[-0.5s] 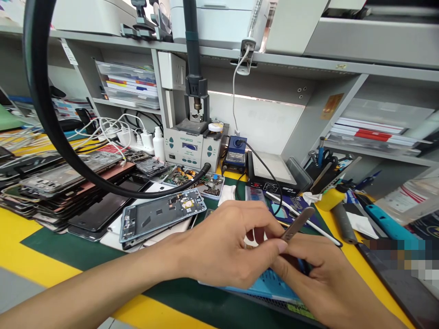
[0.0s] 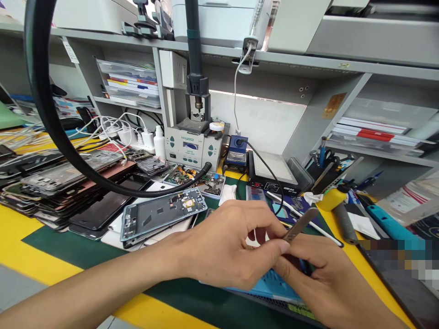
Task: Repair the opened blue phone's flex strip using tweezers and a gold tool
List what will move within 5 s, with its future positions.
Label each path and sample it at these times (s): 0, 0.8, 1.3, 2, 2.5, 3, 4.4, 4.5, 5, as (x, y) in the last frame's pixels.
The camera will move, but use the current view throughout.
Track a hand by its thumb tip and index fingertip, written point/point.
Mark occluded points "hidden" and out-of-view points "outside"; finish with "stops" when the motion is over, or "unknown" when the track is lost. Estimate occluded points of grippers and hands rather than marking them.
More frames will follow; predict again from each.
right hand: (267, 252)/(283, 279) (269, 250)/(293, 278) (269, 251)/(289, 282) (270, 252)/(291, 282) (268, 250)/(291, 280) (267, 252)/(288, 279) (267, 251)/(285, 275) (267, 251)/(283, 275) (267, 252)/(278, 275)

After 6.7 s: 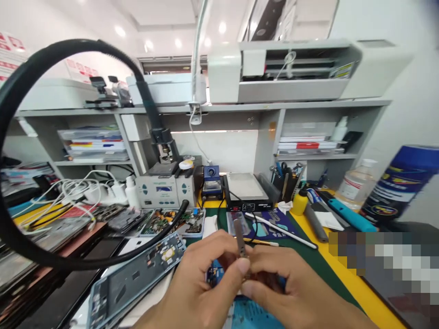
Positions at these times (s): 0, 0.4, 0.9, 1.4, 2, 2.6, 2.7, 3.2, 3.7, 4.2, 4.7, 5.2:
metal tweezers: (242, 250) (241, 246) (221, 226) (210, 233) (220, 254) (221, 267) (220, 266) stops
gold-handled blade tool: (263, 243) (260, 242) (258, 241) (257, 241) (255, 245) (251, 253) (247, 258) (246, 257) (251, 257) (263, 264) stops
orange flex strip: hidden hidden (252, 280) (252, 280) (252, 280) (252, 280) hidden hidden hidden (239, 282) stops
left hand: (245, 260)/(244, 277) (257, 258)/(254, 265) (229, 226)/(228, 229) (222, 239)/(222, 247) (230, 270)/(235, 280) (230, 281)/(235, 299) (230, 280)/(235, 296) (229, 276)/(235, 291) stops
right hand: (243, 282)/(255, 303) (247, 276)/(262, 302) (274, 212)/(277, 231) (276, 241)/(272, 246) (309, 240)/(312, 252) (242, 276)/(250, 287) (240, 279)/(251, 290) (237, 279)/(250, 288) (239, 278)/(240, 289) (243, 280)/(252, 299) (243, 282)/(249, 300) (243, 282)/(247, 300)

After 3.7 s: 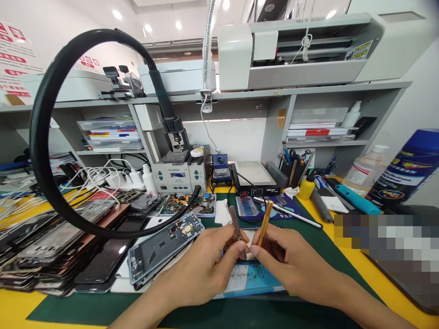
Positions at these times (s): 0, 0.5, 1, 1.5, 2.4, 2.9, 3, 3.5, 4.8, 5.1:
gold-handled blade tool: (263, 228) (275, 232) (275, 233) (274, 234) (275, 233) (275, 234) (275, 234) (277, 234) stops
right hand: (252, 246)/(253, 255) (256, 247)/(264, 261) (256, 248)/(262, 261) (256, 248)/(260, 262) (257, 248)/(262, 262) stops

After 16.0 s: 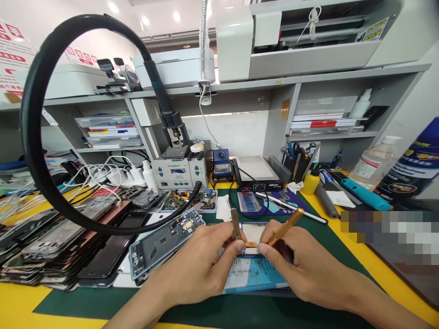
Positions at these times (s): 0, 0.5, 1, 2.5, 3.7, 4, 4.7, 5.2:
gold-handled blade tool: (282, 231) (290, 225) (263, 266) (255, 274) (287, 235) (283, 237) (286, 227) (287, 225)
left hand: (241, 242)/(241, 254) (242, 243)/(243, 252) (240, 238)/(245, 247) (240, 241)/(246, 249) (241, 236)/(245, 245) (240, 239)/(243, 247) stops
right hand: (262, 243)/(265, 255) (268, 234)/(274, 254) (268, 261)/(259, 262) (254, 254)/(252, 261) (260, 234)/(263, 261) (254, 240)/(256, 262) (262, 228)/(274, 259) (266, 224)/(278, 252)

